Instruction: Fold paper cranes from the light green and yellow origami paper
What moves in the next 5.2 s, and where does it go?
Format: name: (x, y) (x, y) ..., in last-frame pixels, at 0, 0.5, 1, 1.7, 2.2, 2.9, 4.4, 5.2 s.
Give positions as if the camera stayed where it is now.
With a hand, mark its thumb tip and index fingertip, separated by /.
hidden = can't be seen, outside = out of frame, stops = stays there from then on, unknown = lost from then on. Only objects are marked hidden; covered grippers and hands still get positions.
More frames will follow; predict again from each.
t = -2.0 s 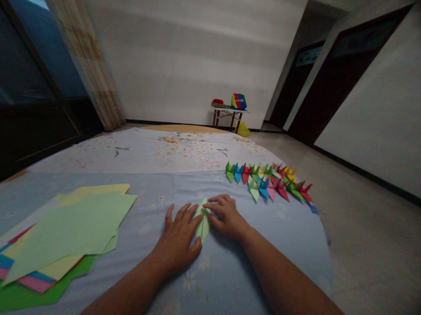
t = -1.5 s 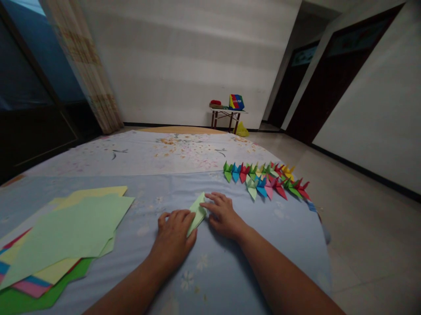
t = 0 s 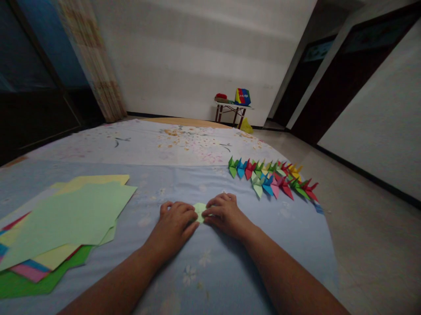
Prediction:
left hand: (197, 223)/(199, 220) (197, 223)/(198, 220) (197, 222)/(199, 220) (196, 220)/(197, 220) (195, 217)/(196, 217) (192, 226)/(200, 219) (187, 229)/(196, 224) (194, 225)/(196, 218)
right hand: (204, 221)/(203, 217) (202, 224)/(201, 218) (203, 222)/(201, 218) (203, 214)/(205, 214) (203, 214)/(205, 215) (203, 214)/(206, 214) (209, 214)/(211, 201) (206, 213)/(205, 203)

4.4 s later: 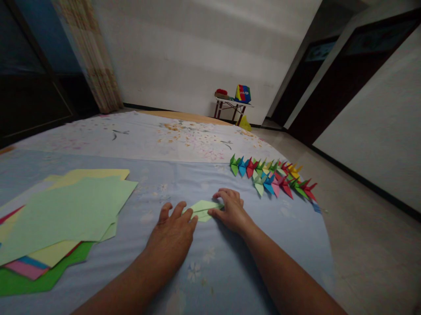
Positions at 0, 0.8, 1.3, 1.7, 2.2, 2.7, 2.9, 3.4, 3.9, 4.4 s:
left hand: (190, 226)/(198, 221) (197, 222)/(199, 215) (197, 214)/(200, 209) (186, 216)/(188, 202) (186, 212)/(188, 200) (191, 214)/(199, 207) (195, 223)/(200, 215) (196, 224)/(198, 220) (197, 218)/(198, 219) (195, 216)/(196, 215)
right hand: (211, 212)/(213, 199) (209, 210)/(208, 200) (210, 212)/(207, 196) (214, 209)/(209, 199) (207, 214)/(203, 203) (212, 223)/(200, 207) (213, 223)/(201, 204) (205, 222)/(204, 219) (204, 221)/(204, 219) (204, 215)/(207, 216)

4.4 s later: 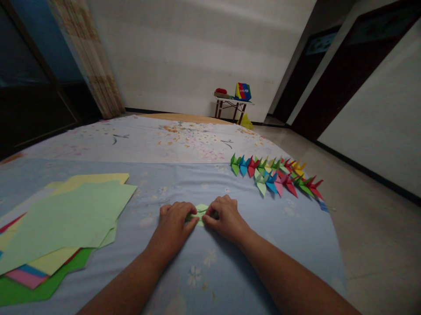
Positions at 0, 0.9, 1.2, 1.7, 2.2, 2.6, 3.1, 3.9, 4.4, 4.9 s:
left hand: (196, 218)/(197, 217) (192, 229)/(206, 223) (191, 228)/(206, 222) (189, 229)/(206, 222) (192, 232)/(202, 220) (208, 248)/(205, 223) (192, 215)/(194, 206) (196, 214)/(197, 215) (197, 227)/(201, 225) (201, 229)/(203, 227)
right hand: (205, 217)/(208, 218) (209, 215)/(211, 213) (216, 214)/(217, 211) (207, 215)/(203, 209) (206, 215)/(203, 208) (213, 214)/(208, 208) (212, 210)/(210, 201) (210, 217)/(207, 207) (213, 224)/(207, 221) (212, 226)/(210, 224)

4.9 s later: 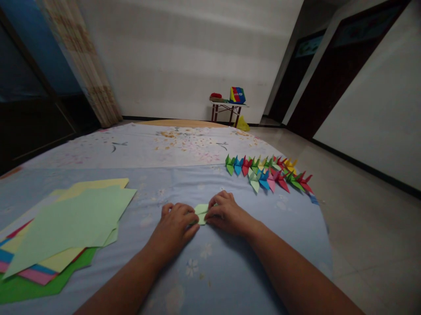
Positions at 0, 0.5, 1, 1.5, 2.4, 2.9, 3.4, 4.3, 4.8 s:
left hand: (197, 226)/(200, 224) (197, 221)/(198, 223) (198, 220)/(197, 223) (197, 219)/(194, 222) (195, 221)/(194, 215) (195, 220)/(196, 215) (195, 223)/(196, 216) (201, 224)/(201, 215) (185, 220)/(199, 206)
right hand: (207, 222)/(206, 221) (207, 220)/(208, 218) (205, 217)/(209, 217) (205, 217)/(209, 217) (212, 214)/(214, 209) (209, 217)/(212, 204) (210, 215)/(207, 204) (212, 211)/(200, 207) (203, 222)/(202, 217)

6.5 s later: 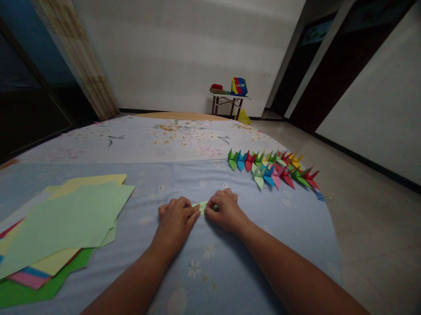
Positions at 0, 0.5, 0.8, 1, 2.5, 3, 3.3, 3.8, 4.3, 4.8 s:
left hand: (198, 213)/(201, 210) (196, 213)/(200, 210) (198, 232)/(204, 215) (197, 234)/(202, 219) (190, 233)/(201, 217) (191, 232)/(201, 217) (190, 230)/(201, 219) (189, 230)/(201, 218) (189, 230)/(201, 217) (192, 206)/(192, 201)
right hand: (206, 209)/(208, 212) (207, 209)/(208, 211) (206, 209)/(207, 211) (207, 208)/(208, 210) (208, 210)/(214, 199) (212, 205)/(216, 192) (220, 205)/(218, 193) (205, 210)/(201, 202) (210, 208)/(205, 203) (206, 217)/(202, 203)

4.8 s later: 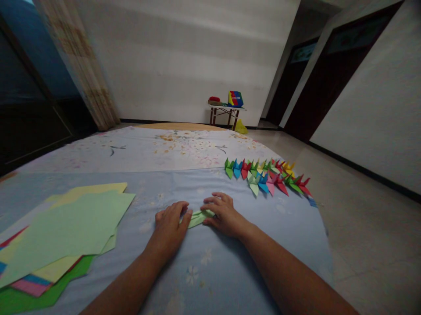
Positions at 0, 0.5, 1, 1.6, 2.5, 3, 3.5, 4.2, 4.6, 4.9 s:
light green folded origami paper: (197, 218) (197, 206) (191, 200) (190, 198) (189, 195) (188, 194) (191, 196) (196, 202) (195, 204) (193, 206)
left hand: (190, 212)/(191, 209) (193, 206)/(190, 208) (191, 204)/(190, 201) (190, 203)/(190, 207) (192, 204)/(193, 207) (192, 207)/(194, 205) (193, 206)/(194, 207) (190, 205)/(185, 201) (190, 203)/(182, 199) (191, 204)/(185, 203)
right hand: (203, 224)/(200, 210) (207, 208)/(210, 186) (195, 198)/(196, 199) (197, 200)/(197, 200) (195, 203)/(194, 202) (196, 201)/(193, 202) (193, 203)/(196, 201) (200, 193)/(201, 200) (198, 194)/(199, 202) (195, 199)/(198, 203)

